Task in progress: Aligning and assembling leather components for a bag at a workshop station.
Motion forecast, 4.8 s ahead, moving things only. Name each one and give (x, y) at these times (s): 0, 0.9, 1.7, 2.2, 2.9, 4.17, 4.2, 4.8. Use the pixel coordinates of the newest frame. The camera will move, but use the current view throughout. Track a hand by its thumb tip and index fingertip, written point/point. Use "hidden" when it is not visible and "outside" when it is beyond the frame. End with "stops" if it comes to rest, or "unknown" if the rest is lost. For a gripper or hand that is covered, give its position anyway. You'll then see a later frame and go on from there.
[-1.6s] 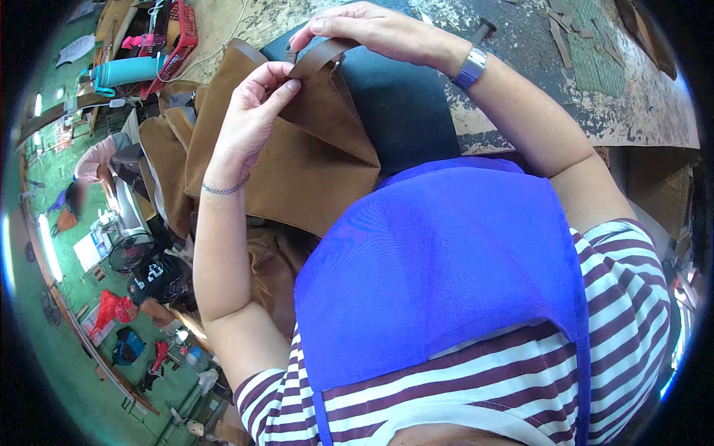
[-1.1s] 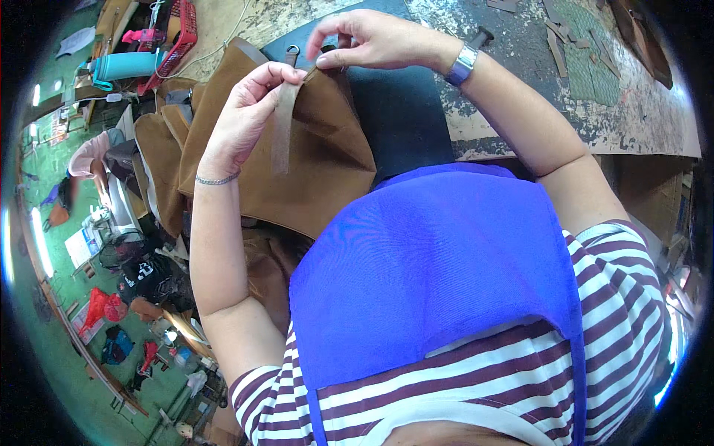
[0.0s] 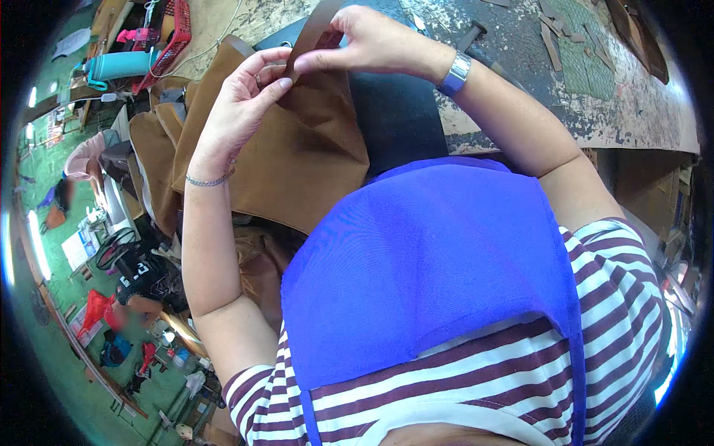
brown suede bag: (290, 145) (290, 145) (290, 141) (289, 140) (289, 141) (294, 123) (295, 122) (259, 133)
thread snips: hidden (424, 31) (424, 31) (424, 31) (424, 31) (411, 22) (416, 25) (426, 1)
brown leather strip end: (315, 28) (336, 36) (319, 29) (313, 36) (306, 41) (256, 44) (264, 50) (280, 53)
left hand: (290, 77)/(294, 51) (285, 72)/(279, 56) (280, 78)/(271, 62) (275, 83)/(280, 76) (277, 79)/(281, 80) (264, 74)/(272, 70) (273, 79)/(282, 75) (290, 82)/(301, 79)
right hand: (303, 75)/(310, 54) (311, 63)/(312, 51) (310, 43)/(326, 38) (295, 55)/(305, 40) (290, 63)/(299, 55) (401, 28)/(407, 17) (417, 35)/(420, 22) (439, 9)/outside

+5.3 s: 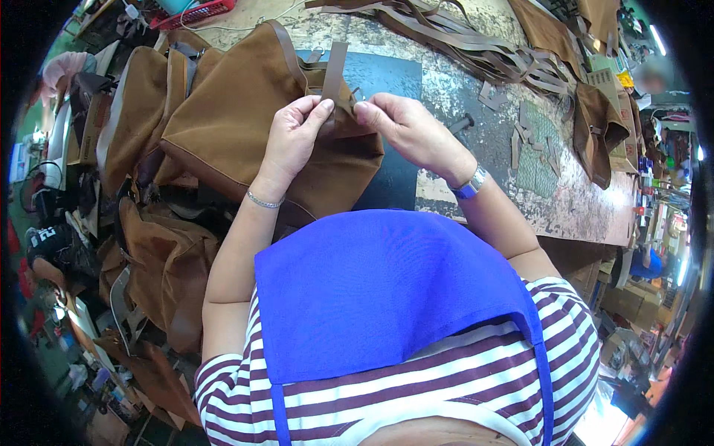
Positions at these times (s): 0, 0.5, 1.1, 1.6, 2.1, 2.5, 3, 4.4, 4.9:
brown suede bag: (262, 128) (267, 127) (268, 126) (269, 125) (271, 123) (274, 120) (277, 117) (280, 135) (285, 143)
thread snips: (359, 104) (366, 99) (370, 98) (375, 102) (381, 101) (386, 100) (423, 88) (479, 104) (479, 104)
brown leather strip end: (335, 70) (345, 69) (347, 70) (361, 70) (373, 68) (372, 68) hidden hidden hidden
left hand: (330, 104)/(338, 108) (337, 103)/(345, 107) (339, 103)/(347, 108) (350, 104)/(356, 109) (357, 103)/(362, 107) (361, 100)/(361, 109) (361, 95)/(358, 102) (334, 115)/(323, 105) (281, 38)/(259, 4)
right hand: (359, 107)/(367, 120) (367, 96)/(384, 116) (371, 103)/(387, 118) (369, 105)/(388, 112) (369, 107)/(395, 114) (374, 103)/(393, 113) (412, 83)/(412, 101) (479, 73)/(472, 62) outside

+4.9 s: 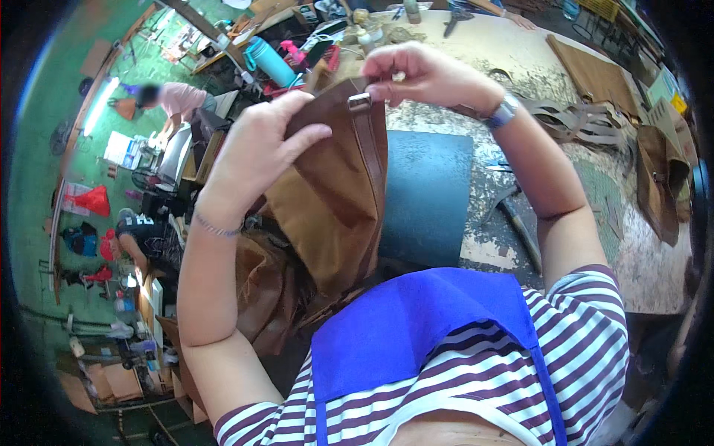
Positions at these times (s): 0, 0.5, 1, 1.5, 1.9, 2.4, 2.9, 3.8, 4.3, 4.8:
brown suede bag: (329, 190) (355, 191) (367, 199) (373, 202) (372, 200) (382, 199) (388, 197) (382, 200) (383, 207) (391, 207)
left hand: (323, 128)/(313, 107) (330, 180)/(317, 156) (351, 177)/(342, 156) (362, 175)/(354, 157) (365, 176)/(353, 159) (385, 176)/(375, 158) (395, 179)/(386, 164) (398, 180)/(389, 163) (406, 186)/(399, 171) (419, 179)/(422, 163)
right hand: (370, 96)/(362, 88) (372, 141)/(362, 122) (380, 155)/(367, 144) (382, 158)/(370, 148) (388, 160)/(376, 149) (406, 165)/(396, 152) (419, 166)/(410, 158) (421, 171)/(414, 158) (422, 182)/(421, 171) (454, 177)/(451, 166)

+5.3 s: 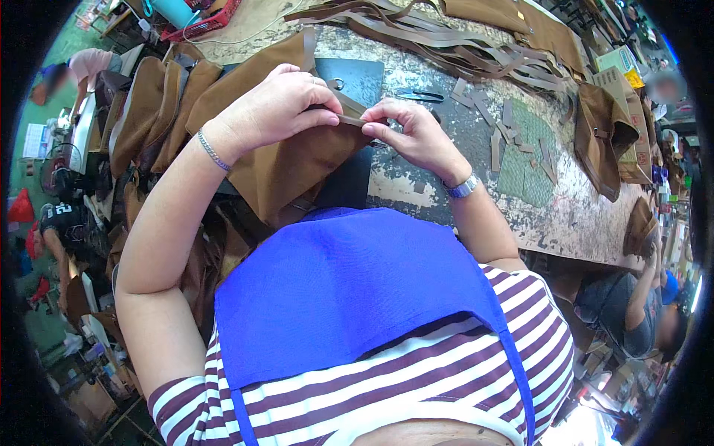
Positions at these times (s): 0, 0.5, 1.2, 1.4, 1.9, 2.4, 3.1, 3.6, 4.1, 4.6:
brown suede bag: (284, 145) (285, 148) (287, 146) (289, 145) (285, 128) (284, 154) (291, 153) stops
left hand: (330, 121)/(332, 112) (337, 122)/(336, 116) (334, 121)/(336, 117) (337, 120)/(339, 116) (271, 70)/(268, 61) (251, 101)/(239, 103) (299, 91)/(291, 85) (301, 88)/(296, 91) (290, 97)/(281, 86) (293, 95)/(285, 92)
right hand: (365, 130)/(363, 122) (364, 136)/(359, 128) (365, 132)/(363, 130) (365, 130)/(363, 128) (366, 80)/(364, 78) (312, 61)/(311, 63) (319, 71)/(311, 69) (313, 77)/(311, 78) (307, 81)/(307, 81) (300, 87)/(299, 85)

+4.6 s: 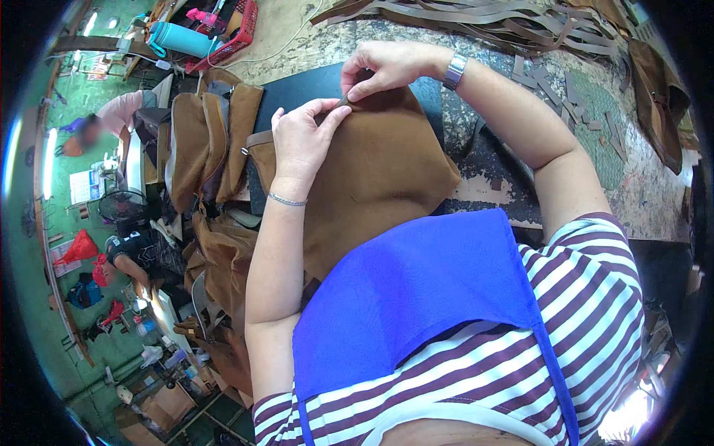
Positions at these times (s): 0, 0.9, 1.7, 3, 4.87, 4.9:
brown suede bag: (359, 173) (359, 179) (358, 175) (346, 140) (352, 159) (352, 159)
left hand: (346, 109)/(337, 106) (329, 120)/(319, 115) (316, 125)/(309, 112) (282, 108)/(276, 97) (286, 144)/(283, 141) (287, 144)/(283, 141)
right hand: (351, 100)/(349, 96) (343, 104)/(339, 99) (344, 104)/(343, 98) (313, 71)/(308, 66) (316, 121)/(315, 114) (316, 122)/(315, 115)

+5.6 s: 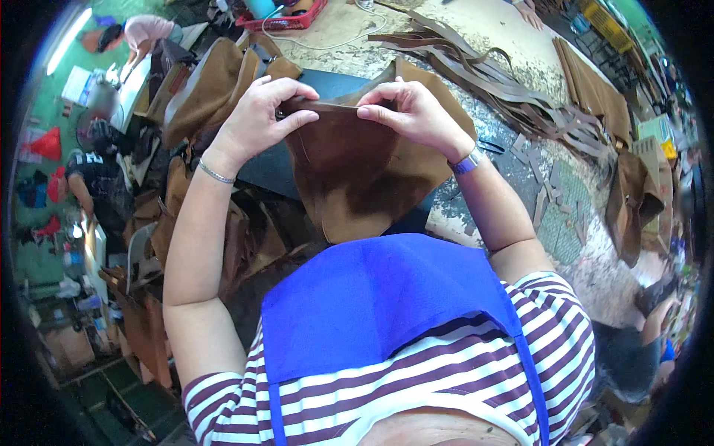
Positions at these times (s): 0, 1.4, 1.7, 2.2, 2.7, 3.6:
brown suede bag: (368, 156) (395, 159) (404, 154) (405, 160) (409, 163) (419, 159)
left hand: (311, 115)/(309, 98) (365, 100)/(373, 87) (385, 98)/(393, 94) (387, 124)/(389, 113) (396, 138)/(393, 128) (413, 141)/(421, 116)
right hand: (361, 113)/(359, 113) (410, 133)/(406, 130) (428, 137)/(422, 134) (417, 145)/(418, 133) (411, 154)/(413, 146) (436, 162)/(439, 149)

